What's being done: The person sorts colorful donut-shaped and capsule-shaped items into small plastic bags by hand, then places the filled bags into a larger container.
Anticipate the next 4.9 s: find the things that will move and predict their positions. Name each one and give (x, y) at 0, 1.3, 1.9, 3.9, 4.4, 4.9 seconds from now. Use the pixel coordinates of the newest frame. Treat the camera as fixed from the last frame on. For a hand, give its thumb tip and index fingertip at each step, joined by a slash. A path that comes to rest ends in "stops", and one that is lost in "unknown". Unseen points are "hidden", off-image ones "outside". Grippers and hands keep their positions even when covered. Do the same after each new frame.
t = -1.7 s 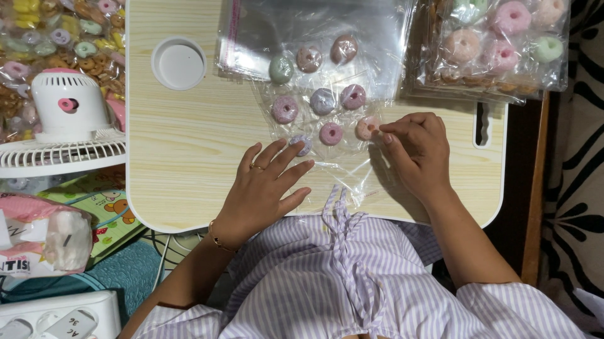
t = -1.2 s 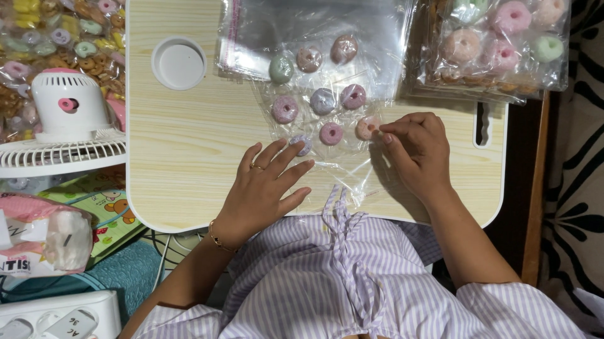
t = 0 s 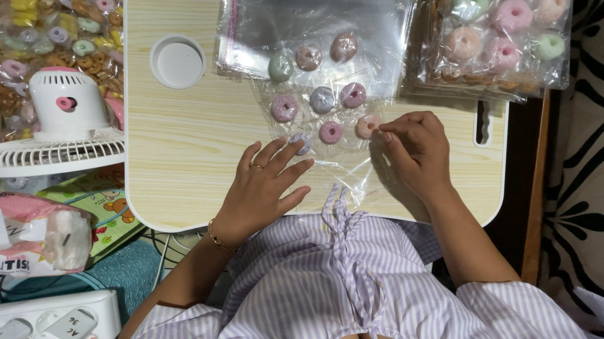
pink and white tissue pack: (42, 235) (42, 235) (42, 235) hidden (43, 234) (188, 136)
left hand: (308, 189)/(310, 164) (293, 200)/(296, 189) (293, 188)/(297, 179) unknown
right hand: (387, 131)/(382, 126) (401, 170)/(393, 159) (404, 165)/(398, 157) (383, 135)/(393, 116) (381, 139)/(392, 119) (380, 140)/(388, 122)

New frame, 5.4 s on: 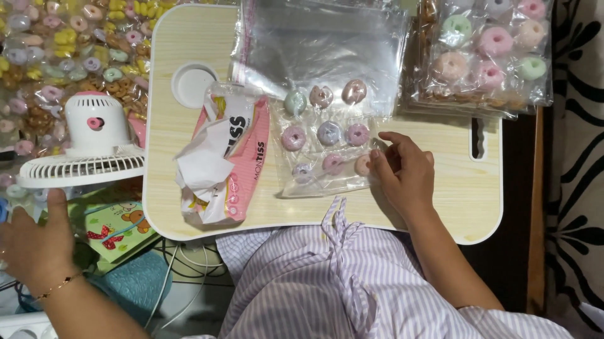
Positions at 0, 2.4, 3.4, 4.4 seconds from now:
pink and white tissue pack: (225, 155) (225, 155) (70, 219) (113, 227)
left hand: (60, 189)/(16, 209) (179, 50)/outside (81, 290)/(63, 251) (274, 198)/(261, 167)

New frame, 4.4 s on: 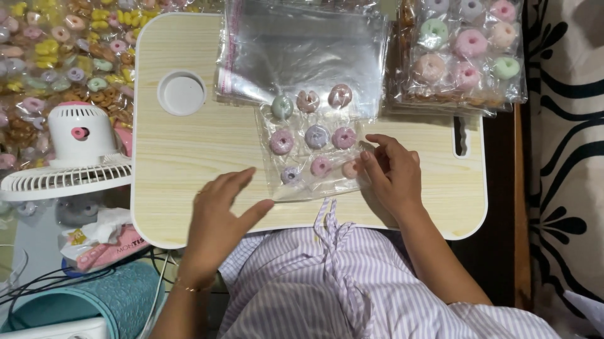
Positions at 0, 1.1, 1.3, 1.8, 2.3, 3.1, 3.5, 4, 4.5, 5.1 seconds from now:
clear bag of pastel donuts: (315, 140) (294, 139) (291, 140) (288, 136) (294, 132) (336, 147) (337, 159) stops
left hand: (265, 202)/(251, 172) (271, 193)/(266, 194) (269, 193)/(258, 177) (261, 187)/(239, 149) (257, 171)/(233, 136) (328, 202)/(311, 160) (313, 189)/(308, 162) (330, 182)/(327, 151) (330, 181)/(327, 151) (330, 180)/(328, 165)
right hand: (365, 151)/(369, 139) (342, 132)/(360, 133) (341, 138)/(351, 126) (286, 199)/(290, 165) (298, 176)/(289, 150) (394, 168)/(376, 147) (378, 176)/(377, 151) (374, 161)/(373, 137) (347, 156)/(343, 142) (347, 151)/(351, 146)

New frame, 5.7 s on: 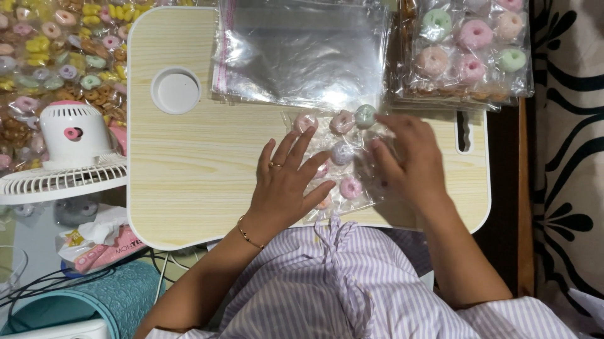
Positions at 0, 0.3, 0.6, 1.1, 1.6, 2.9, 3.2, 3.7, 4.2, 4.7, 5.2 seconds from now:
clear bag of pastel donuts: (341, 157) (341, 156) (343, 155) (345, 154) (345, 155) (333, 161) (330, 158) (336, 161) (368, 147) (496, 26) (475, 39)
left hand: (333, 183)/(326, 157) (324, 196)/(303, 150) (330, 197)/(289, 148) (331, 195)/(288, 148) (329, 192)/(291, 147) (317, 204)/(296, 163) (317, 204)/(296, 161) (321, 205)/(301, 162) (332, 184)/(325, 150) (449, 7)/(421, 14) (458, 31)/(426, 20)

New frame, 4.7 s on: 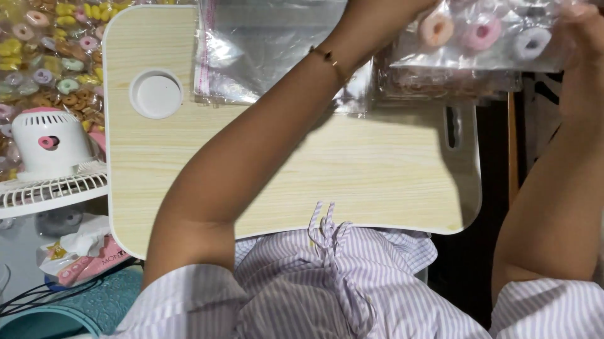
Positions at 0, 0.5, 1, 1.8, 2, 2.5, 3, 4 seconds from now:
clear bag of pastel donuts: (481, 19) (461, 32) (462, 26) (462, 26) (462, 30) (435, 44) hidden hidden
left hand: (434, 0)/(405, 8) (443, 25)/(411, 14) (279, 201)/(254, 151) (262, 189)/(254, 168) (258, 188)/(252, 167) (231, 164)/(220, 151) (67, 63)/(51, 71) (76, 62)/(64, 53)
right hand: (558, 18)/(549, 7) (539, 40)/(564, 2) (323, 196)/(307, 166) outside outside outside/(386, 2) (333, 105)/(322, 80) (326, 111)/(323, 92)

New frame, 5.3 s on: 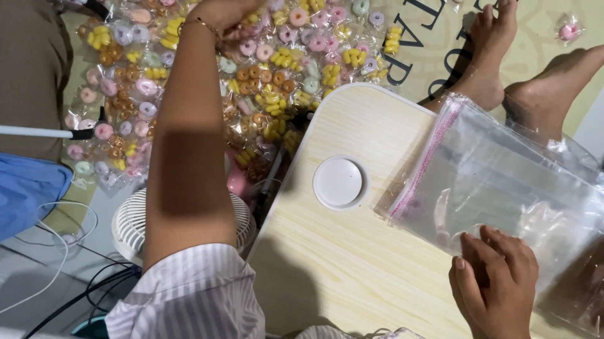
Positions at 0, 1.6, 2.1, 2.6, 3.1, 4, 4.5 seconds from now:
packet of yellow capsules: hidden (374, 18) (459, 199) stops
packet of yellow capsules: hidden (364, 28) (381, 251) stops
packet of yellow capsules: hidden hidden hidden hidden hidden (426, 164) (446, 234)
packet of yellow capsules: hidden hidden hidden hidden hidden (427, 175) (426, 284)
left hand: (269, 1)/(261, 25) (406, 79)/(407, 54) (337, 24)/(329, 30) (236, 76)/(223, 59) (272, 106)/(269, 63) (396, 194)/(448, 134) (279, 112)/(278, 97)

